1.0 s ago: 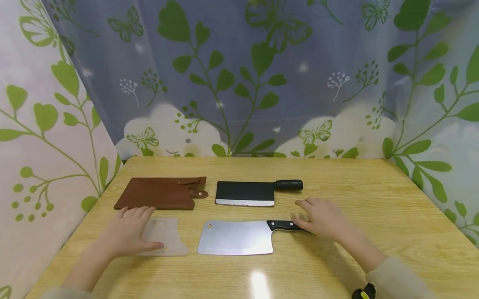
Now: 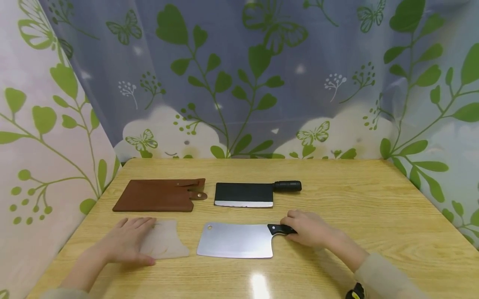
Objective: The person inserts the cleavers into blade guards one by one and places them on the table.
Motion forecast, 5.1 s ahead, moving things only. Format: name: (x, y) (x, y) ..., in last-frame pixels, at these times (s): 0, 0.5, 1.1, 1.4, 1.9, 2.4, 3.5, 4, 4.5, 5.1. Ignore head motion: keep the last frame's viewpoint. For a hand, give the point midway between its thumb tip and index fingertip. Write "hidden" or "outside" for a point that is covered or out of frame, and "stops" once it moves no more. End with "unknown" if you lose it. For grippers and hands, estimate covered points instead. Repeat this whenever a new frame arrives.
silver cleaver with black riveted handle: (248, 239) (251, 238) (256, 235) (259, 229) (266, 213) (262, 209) (260, 208) (264, 219) (268, 230) (270, 236)
translucent white plastic blade guard: (152, 239) (152, 241) (149, 242) (155, 238) (181, 226) (185, 226) (188, 222) (188, 221) (190, 229) (197, 235)
left hand: (162, 235) (160, 234) (159, 236) (166, 231) (188, 224) (194, 222) (196, 218) (197, 217) (199, 224) (207, 231)
right hand: (282, 227) (285, 224) (288, 224) (291, 218) (299, 210) (295, 209) (292, 206) (297, 211) (298, 218) (302, 220)

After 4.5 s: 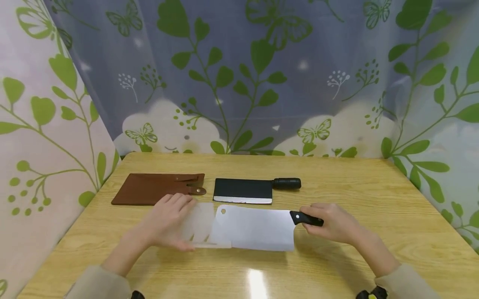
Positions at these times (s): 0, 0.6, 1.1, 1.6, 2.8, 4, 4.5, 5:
silver cleaver with black riveted handle: (266, 228) (269, 233) (269, 233) (268, 239) (264, 233) (259, 231) (240, 229) (236, 225)
translucent white plastic blade guard: (189, 224) (195, 231) (196, 227) (192, 230) (197, 223) (204, 227) (216, 228) (223, 224)
left hand: (198, 220) (206, 227) (209, 224) (205, 227) (208, 218) (214, 222) (226, 223) (231, 220)
right hand: (297, 216) (301, 218) (301, 219) (298, 224) (294, 221) (291, 218) (273, 220) (267, 216)

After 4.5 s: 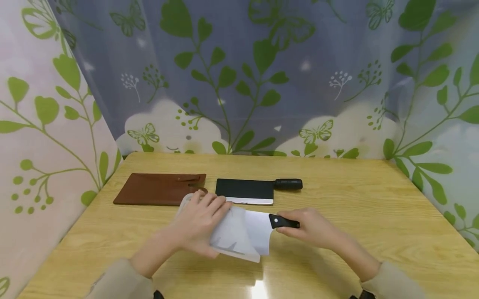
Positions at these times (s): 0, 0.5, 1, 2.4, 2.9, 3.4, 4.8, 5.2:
silver cleaver with black riveted handle: (242, 229) (237, 226) (235, 225) (200, 238) stops
translucent white plastic blade guard: (218, 228) (224, 224) (222, 226) (187, 240) stops
brown leather sheath: (159, 189) (159, 189) (159, 189) (159, 189) (159, 189) (159, 189) (167, 194) (169, 195)
left hand: (228, 223) (232, 220) (230, 222) (199, 236) (196, 225) (175, 193) (179, 191) (179, 191)
right hand: (275, 220) (269, 216) (267, 216) (246, 225) (248, 218) (279, 187) stops

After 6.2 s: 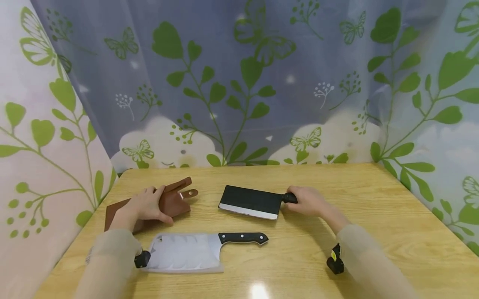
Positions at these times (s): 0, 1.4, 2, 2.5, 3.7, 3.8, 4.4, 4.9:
black-bladed cleaver: (257, 202) (259, 209) (266, 205) (261, 212) (252, 214) (252, 214) (256, 221) (256, 224)
brown leather sheath: (163, 204) (183, 209) (184, 210) (188, 211) (197, 216) (197, 216) (206, 217) (207, 217)
left hand: (173, 200) (202, 208) (203, 209) (205, 208) (215, 213) (214, 214) (222, 214) (223, 215)
right hand: (284, 198) (286, 198) (294, 195) (290, 199) (275, 203) (274, 204) (268, 204) (272, 206)

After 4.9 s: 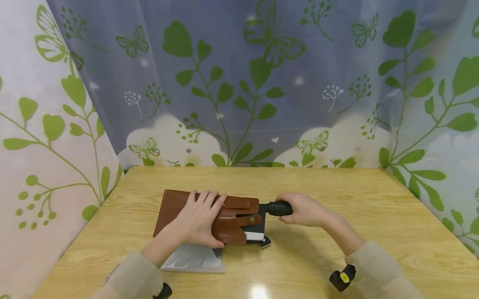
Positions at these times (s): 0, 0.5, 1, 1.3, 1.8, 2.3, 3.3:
black-bladed cleaver: (260, 226) (258, 225) (272, 205) (271, 205) (271, 203) (273, 203) (258, 193)
brown leather sheath: (211, 218) (211, 216) (217, 218) (214, 215) (217, 216) (220, 217) (207, 205)
left hand: (227, 215) (227, 214) (232, 216) (229, 215) (232, 215) (234, 215) (222, 202)
right hand: (276, 208) (274, 205) (267, 206) (268, 206) (266, 203) (267, 203) (253, 193)

